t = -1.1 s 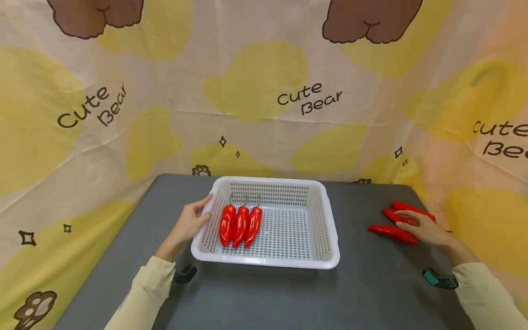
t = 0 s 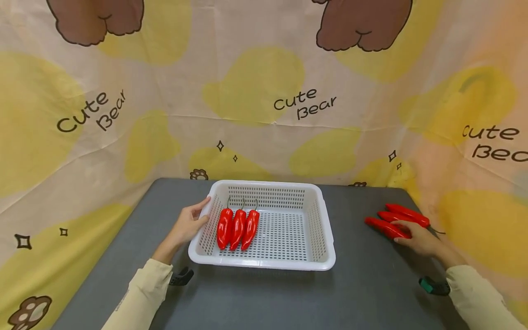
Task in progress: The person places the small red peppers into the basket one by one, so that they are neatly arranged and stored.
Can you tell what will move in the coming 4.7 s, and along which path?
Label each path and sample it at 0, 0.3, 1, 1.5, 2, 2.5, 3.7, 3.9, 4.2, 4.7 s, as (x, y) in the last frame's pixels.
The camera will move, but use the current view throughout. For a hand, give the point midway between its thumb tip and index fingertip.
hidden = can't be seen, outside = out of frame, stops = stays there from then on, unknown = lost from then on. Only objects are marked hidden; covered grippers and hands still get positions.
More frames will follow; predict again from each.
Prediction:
small red pepper: (389, 229) (387, 210) (374, 193) (356, 189) (344, 180) (334, 178) (278, 183) (268, 185) (261, 193) (263, 199)
right hand: (390, 234) (389, 216) (381, 196) (371, 191) (367, 182) (358, 168) (275, 171) (270, 175) (260, 187) (259, 194)

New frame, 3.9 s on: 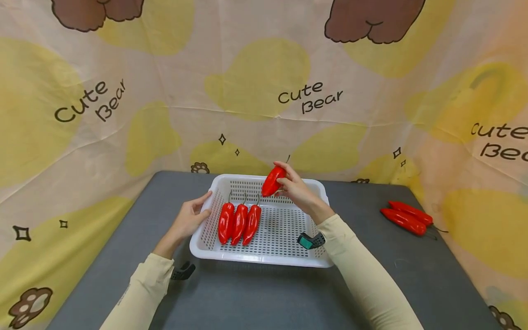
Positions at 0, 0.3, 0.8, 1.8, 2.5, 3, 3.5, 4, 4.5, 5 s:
small red pepper: (273, 182) (265, 190) (268, 197) (269, 217) (267, 225) stops
right hand: (272, 171) (263, 182) (261, 190) (259, 210) (259, 218) (262, 215) stops

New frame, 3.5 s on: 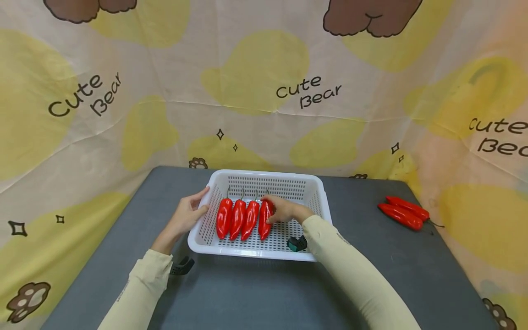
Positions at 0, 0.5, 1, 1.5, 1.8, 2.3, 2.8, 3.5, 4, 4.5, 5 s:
right hand: (260, 211) (260, 211) (260, 210) (260, 209) (261, 205) (261, 195) (269, 187) (306, 177) (336, 182) (364, 196) (396, 204)

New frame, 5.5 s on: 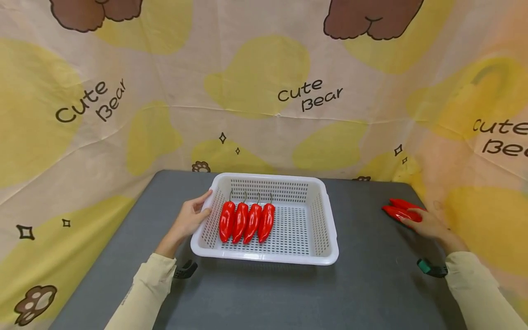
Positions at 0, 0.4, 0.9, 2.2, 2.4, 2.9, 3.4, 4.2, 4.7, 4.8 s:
small red pepper: (402, 214) (402, 218) (401, 227) (389, 224) (388, 214) (376, 198) (352, 193) (316, 180) (287, 173) (284, 175)
right hand: (405, 214) (404, 217) (404, 218) (381, 210) (379, 208) (370, 190) (348, 189) (312, 175) (287, 167) (284, 169)

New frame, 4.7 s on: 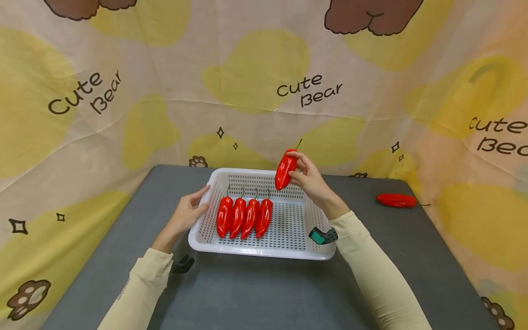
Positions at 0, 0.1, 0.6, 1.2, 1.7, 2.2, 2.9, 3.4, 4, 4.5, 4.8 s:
small red pepper: (286, 169) (283, 170) (278, 192) (278, 214) stops
right hand: (286, 163) (282, 165) (273, 186) (272, 209) (273, 212) (272, 213) (273, 210) (278, 192) (287, 177) (305, 170) (324, 166)

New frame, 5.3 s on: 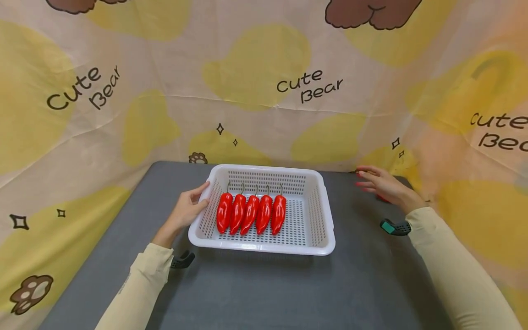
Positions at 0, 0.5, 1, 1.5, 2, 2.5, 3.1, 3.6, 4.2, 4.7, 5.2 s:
small red pepper: (384, 197) (384, 197) (384, 197) (395, 194) (397, 195) (398, 197) stops
right hand: (356, 170) (379, 178) (395, 192) (394, 193) (391, 192) (390, 194) (391, 198) stops

